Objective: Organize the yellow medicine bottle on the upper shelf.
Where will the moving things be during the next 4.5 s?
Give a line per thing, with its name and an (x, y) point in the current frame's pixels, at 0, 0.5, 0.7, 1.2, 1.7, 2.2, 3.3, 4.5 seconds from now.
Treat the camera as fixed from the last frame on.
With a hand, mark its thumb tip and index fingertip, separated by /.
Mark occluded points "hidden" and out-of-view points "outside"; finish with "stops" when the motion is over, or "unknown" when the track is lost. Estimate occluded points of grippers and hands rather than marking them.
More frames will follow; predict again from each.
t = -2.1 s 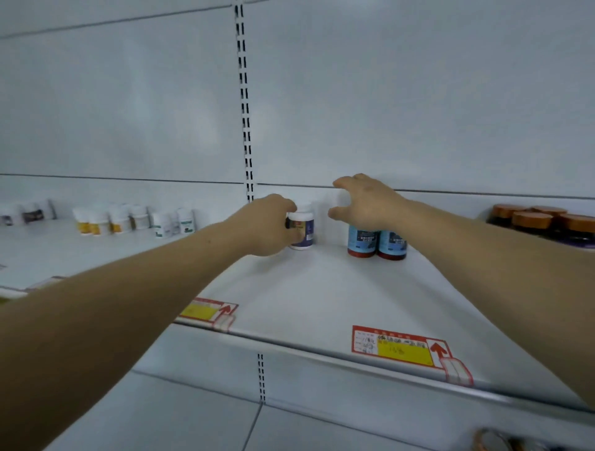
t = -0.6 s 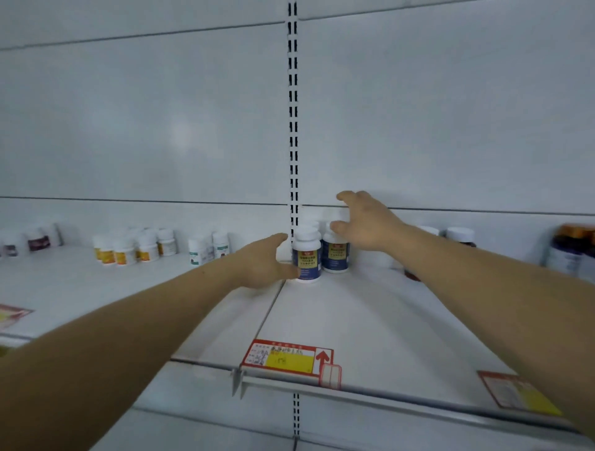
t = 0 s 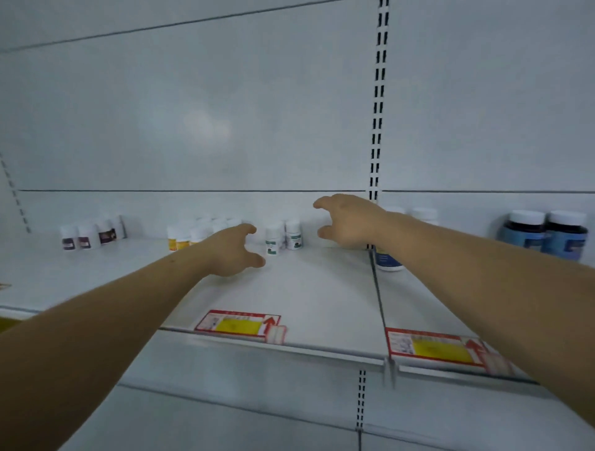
white bottle with blue and gold label: (390, 251) (390, 251) (390, 251) (401, 243) stops
white bottle with blue and gold label: (425, 219) (425, 219) (425, 219) (428, 237) (424, 236) stops
left hand: (266, 258)/(255, 226) (300, 239)/(293, 201) (350, 244)/(342, 207) (405, 252)/(392, 231) (407, 258)/(389, 228) (320, 241)/(304, 211) (278, 247)/(269, 241) (200, 241)/(195, 219)
right hand: (315, 227)/(314, 198) (352, 209)/(352, 194) (405, 203)/(404, 190) (423, 224)/(423, 210) (423, 228)/(420, 209) (355, 199)/(357, 175) (300, 229)/(299, 221) (235, 216)/(244, 192)

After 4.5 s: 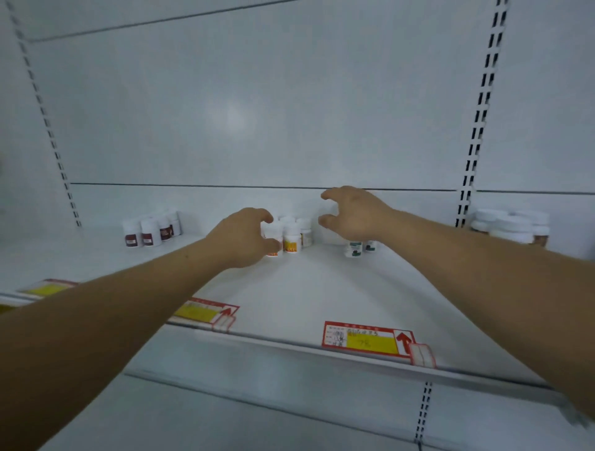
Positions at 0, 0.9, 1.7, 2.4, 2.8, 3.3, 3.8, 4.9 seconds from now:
left hand: (282, 242)/(272, 217) (251, 242)/(257, 228) (248, 236)/(251, 221) (250, 235)/(258, 211) (254, 237)/(261, 211) (261, 241)/(266, 224) (251, 243)/(252, 216) (252, 246)/(254, 230)
right hand: (317, 215)/(320, 190) (287, 239)/(295, 222) (300, 235)/(302, 220) (301, 236)/(302, 219) (301, 236)/(303, 220) (272, 235)/(276, 223) (264, 234)/(266, 220) (287, 236)/(300, 222)

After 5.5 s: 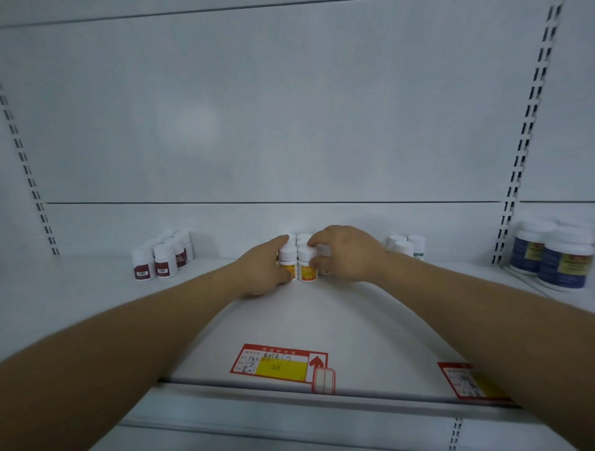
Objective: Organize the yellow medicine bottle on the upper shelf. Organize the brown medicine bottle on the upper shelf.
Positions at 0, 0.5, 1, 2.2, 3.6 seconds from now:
left hand: (292, 273)/(286, 234) (239, 284)/(227, 256) (147, 281)/(149, 263) (157, 275)/(165, 235) (136, 272)/(145, 247)
right hand: (309, 259)/(307, 242) (272, 244)/(276, 219) (196, 255)/(213, 227) (151, 271)/(171, 242) (158, 261)/(182, 240)

